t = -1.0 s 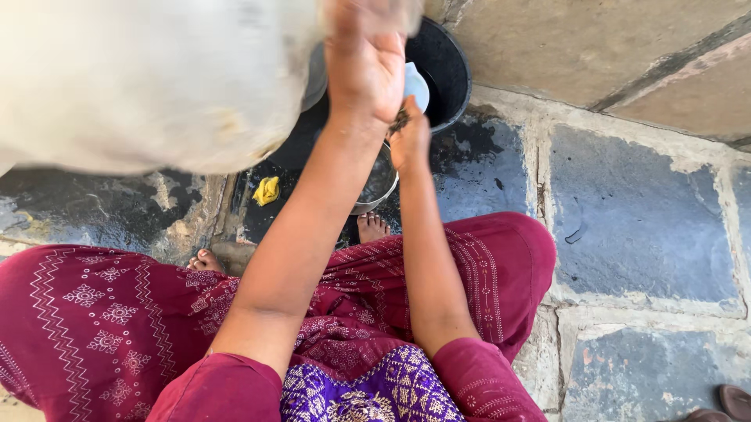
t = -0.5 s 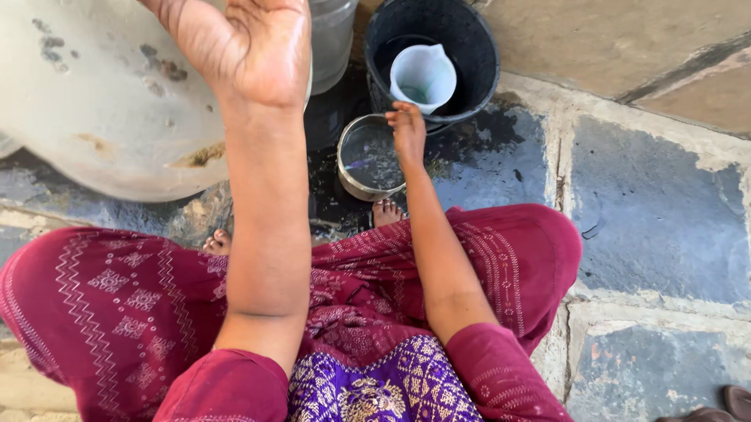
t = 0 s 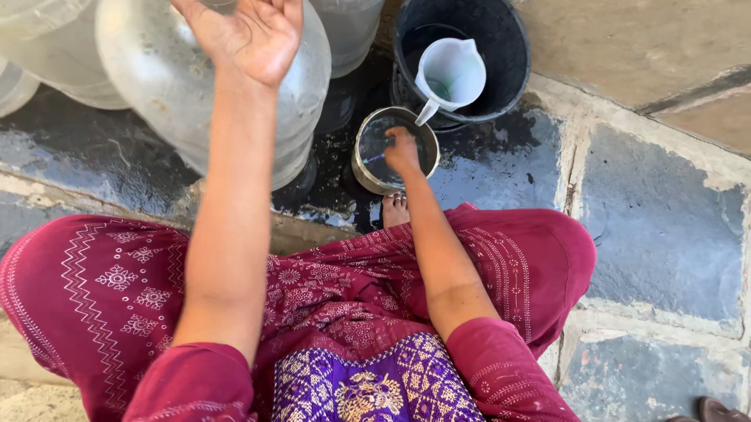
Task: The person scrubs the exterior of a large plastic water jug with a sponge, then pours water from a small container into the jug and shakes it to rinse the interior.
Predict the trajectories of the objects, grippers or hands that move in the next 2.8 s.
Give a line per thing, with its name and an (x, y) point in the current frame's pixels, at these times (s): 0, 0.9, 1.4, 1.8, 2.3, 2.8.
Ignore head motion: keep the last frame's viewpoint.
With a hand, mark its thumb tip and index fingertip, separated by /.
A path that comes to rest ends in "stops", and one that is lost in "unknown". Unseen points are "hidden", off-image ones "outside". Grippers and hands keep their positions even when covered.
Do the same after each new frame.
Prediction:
large clear plastic water jug: (217, 88) (211, 65) (211, 65) (211, 65) (211, 65) (238, 105)
white plastic mug: (451, 74) (461, 74) (462, 72) (442, 62) (458, 18) outside
left hand: outside outside/(220, 12) outside/(273, 26) outside/(252, 37) (114, 26)/(118, 8) (249, 34)/outside
right hand: (392, 148)/(389, 130) (433, 100)/(455, 90) (439, 89)/(442, 88) (431, 85)/(441, 83) (448, 28)/(470, 21) outside

